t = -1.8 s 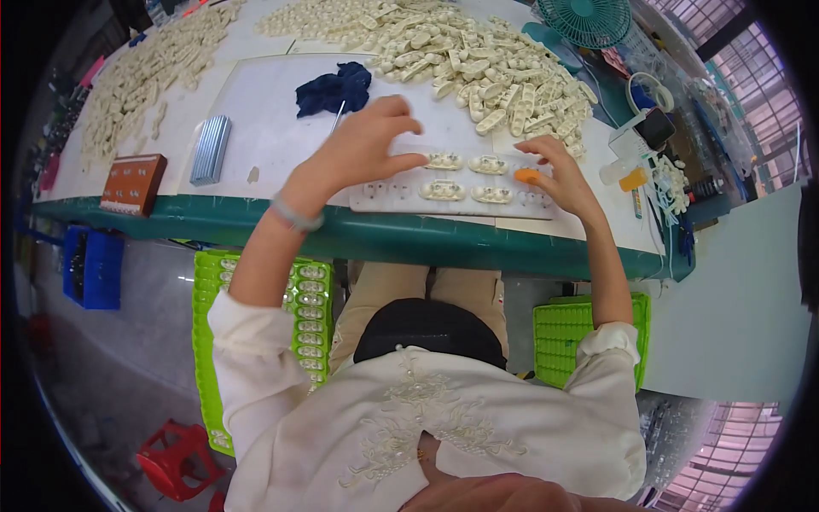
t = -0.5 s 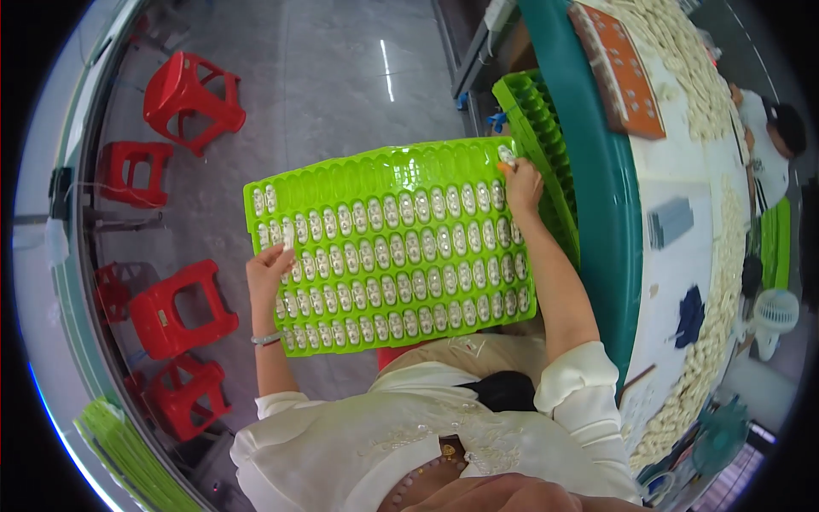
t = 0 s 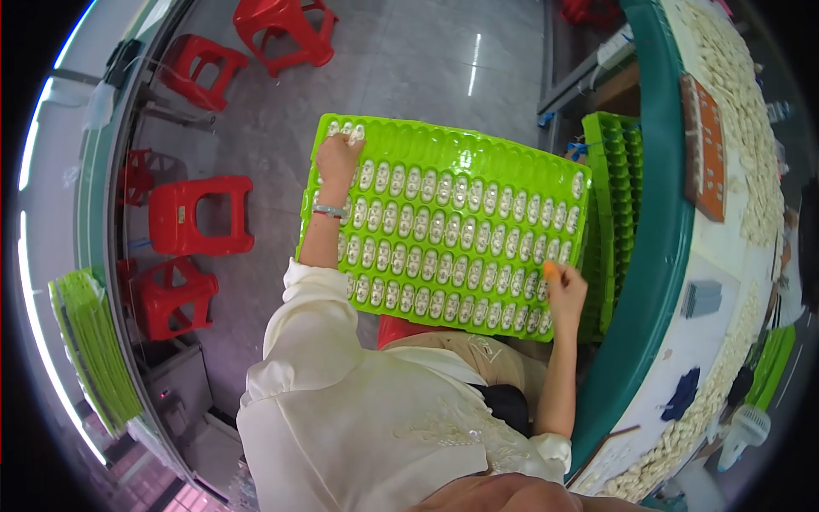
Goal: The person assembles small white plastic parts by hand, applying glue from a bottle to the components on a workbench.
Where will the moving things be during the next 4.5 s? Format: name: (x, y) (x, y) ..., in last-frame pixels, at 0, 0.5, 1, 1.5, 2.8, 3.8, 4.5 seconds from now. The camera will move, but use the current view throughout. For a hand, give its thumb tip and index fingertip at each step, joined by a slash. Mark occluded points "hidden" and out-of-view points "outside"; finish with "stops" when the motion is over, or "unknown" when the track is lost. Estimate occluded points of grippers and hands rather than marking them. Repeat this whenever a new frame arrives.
white oval plastic part: (357, 133) (368, 145) (384, 164) (413, 198) hidden hidden hidden
white oval plastic part: (588, 465) (588, 465) (583, 470) (555, 283) (375, 132) hidden hidden
white oval plastic part: (571, 488) (571, 488) (568, 491) (568, 410) (569, 179) hidden hidden
left hand: (363, 144)/(348, 143) (619, 300)/(642, 288) (583, 470)/(595, 465) (540, 301)/(543, 281) (377, 142)/(360, 147) (695, 420)/(710, 396) (685, 440)/(691, 422)
right hand: (548, 269)/(547, 271) (572, 476)/(584, 476) (552, 496)/(570, 493) (553, 417)/(568, 409) (516, 331)/(515, 320) (595, 492)/(616, 495) (676, 460)/(680, 461)

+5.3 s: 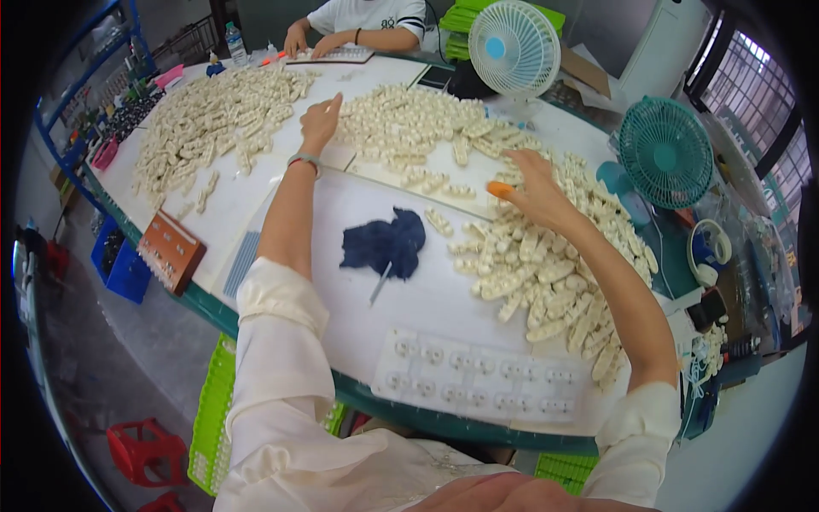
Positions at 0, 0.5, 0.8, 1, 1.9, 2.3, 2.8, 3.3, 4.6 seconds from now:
heap of white plastic parts: (399, 128) (403, 134) (450, 187) (485, 208) (502, 222) stops
dark blue cloth: (384, 244) (384, 244) (384, 244) (384, 244) (384, 244) (411, 247) (339, 240) stops
thin metal tool: (380, 283) (380, 283) (380, 283) (380, 283) (380, 283) (380, 283) (330, 303) (285, 321) hidden
white oval plastic part: hidden hidden hidden hidden (615, 217) (598, 320) (542, 330) (529, 372) (423, 346)
left hand: (342, 98)/(335, 103) (370, 112)/(355, 110) (421, 117)/(408, 118) (452, 122)/(443, 126) (414, 222)/(402, 184) (435, 235)/(439, 178) (425, 233)/(414, 202) (271, 305)/(252, 298) (425, 247)/(427, 236)
right hand: (496, 191)/(509, 153) (438, 116)/(458, 108) (432, 130)/(446, 125) (453, 134)/(460, 138) (612, 228)/(614, 220) (591, 334)/(583, 323) (550, 351)/(548, 325) (541, 389)/(540, 366) (453, 366)/(453, 340)

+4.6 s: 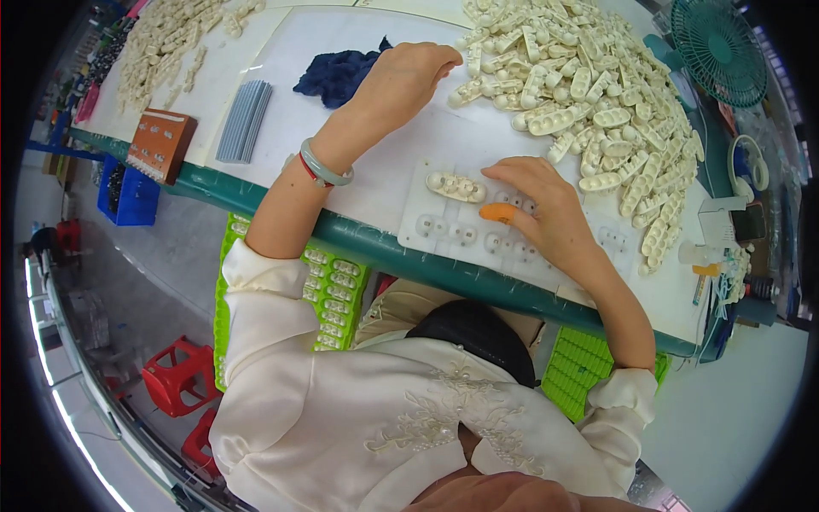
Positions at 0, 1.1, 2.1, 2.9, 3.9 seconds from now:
left hand: (455, 71)/(455, 60) (446, 243)/(454, 217) (503, 279)/(530, 269) (529, 105)/(530, 68) (619, 240)/(621, 227)
right hand: (494, 213)/(494, 179) (541, 220)/(554, 205) (587, 230)/(591, 212) (578, 153)/(587, 136) (652, 255)/(658, 248)

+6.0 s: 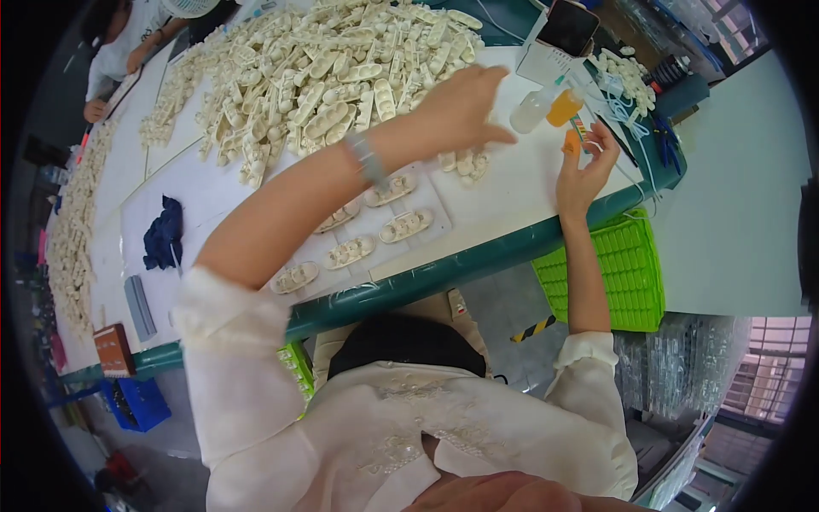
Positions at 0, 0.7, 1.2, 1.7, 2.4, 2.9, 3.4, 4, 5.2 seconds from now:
clear glue bottle with green nozzle: (531, 110) (500, 195) (482, 188) (440, 160) (288, 216) (274, 237) (276, 235) (284, 234) (291, 238)
left hand: (508, 139)/(503, 73) (502, 235)/(519, 135) (372, 253)/(344, 137) (158, 177)/(160, 169) (170, 216)/(170, 201) (160, 193)/(162, 194) (162, 194)/(163, 193) (167, 193)/(168, 194) (174, 192)/(173, 194)
right hand: (567, 134)/(595, 121) (512, 209)/(500, 164) (519, 194)/(475, 173) (484, 142)/(438, 129) (275, 208)/(293, 170) (271, 234)/(275, 206) (275, 235)/(277, 207) (278, 235)/(287, 199) (289, 238)/(292, 210)

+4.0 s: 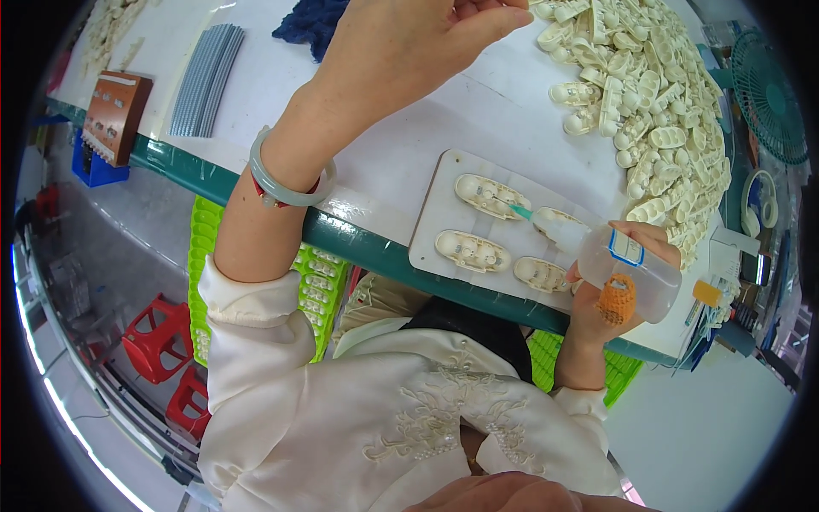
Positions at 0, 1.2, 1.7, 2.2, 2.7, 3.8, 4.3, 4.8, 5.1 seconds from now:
clear glue bottle with green nozzle: (623, 270) (626, 283) (629, 283) (611, 270) (657, 320) (644, 317) (656, 324) (665, 340) (658, 333)
left hand: (522, 11)/(505, 6) (519, 18)/(504, 14) (521, 23)/(503, 14) (525, 26)/(508, 17) (498, 31)/(488, 21) (517, 123)/(536, 89) (533, 248)/(565, 210) (544, 240)/(566, 213) (540, 245)/(569, 217)
right hand: (611, 257)/(634, 229) (609, 264)/(635, 248) (607, 263)/(634, 241) (597, 254)/(623, 234) (659, 328)/(663, 297) (638, 300)/(644, 292) (657, 327)/(657, 300) (662, 334)/(666, 315) (658, 328)/(662, 310)

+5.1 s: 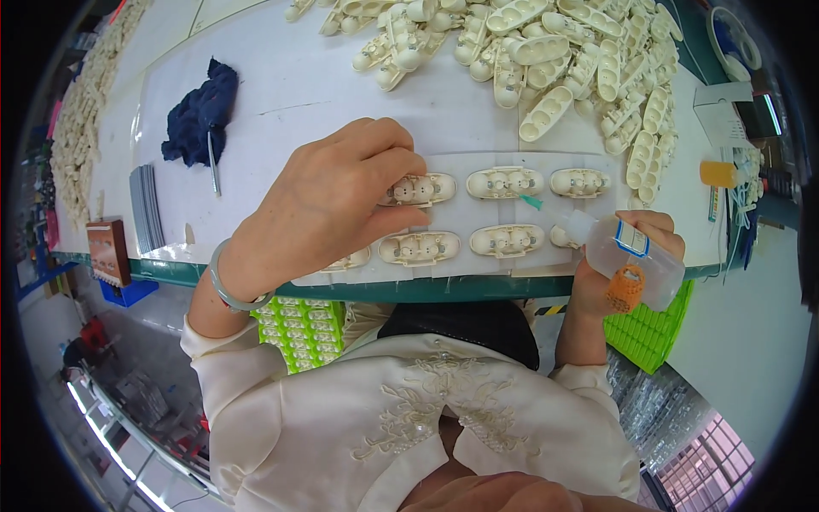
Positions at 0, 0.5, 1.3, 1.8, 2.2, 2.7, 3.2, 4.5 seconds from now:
clear glue bottle with green nozzle: (631, 260) (639, 260) (653, 261) (672, 257) (679, 260) (680, 268) (489, 317) (494, 306)
left hand: (410, 217)/(418, 174) (315, 58)/(304, 45) (306, 57)/(300, 50) (302, 58)/(296, 55) (301, 59)/(295, 54) (295, 63)/(290, 58) (322, 40)/(314, 40) (316, 42)/(312, 40)
right hand: (629, 253)/(634, 223) (631, 277)/(634, 225) (656, 260)/(655, 230) (674, 253)/(676, 228) (678, 257)/(683, 233) (684, 276)/(688, 244) (459, 319)/(496, 285) (478, 297)/(503, 268)

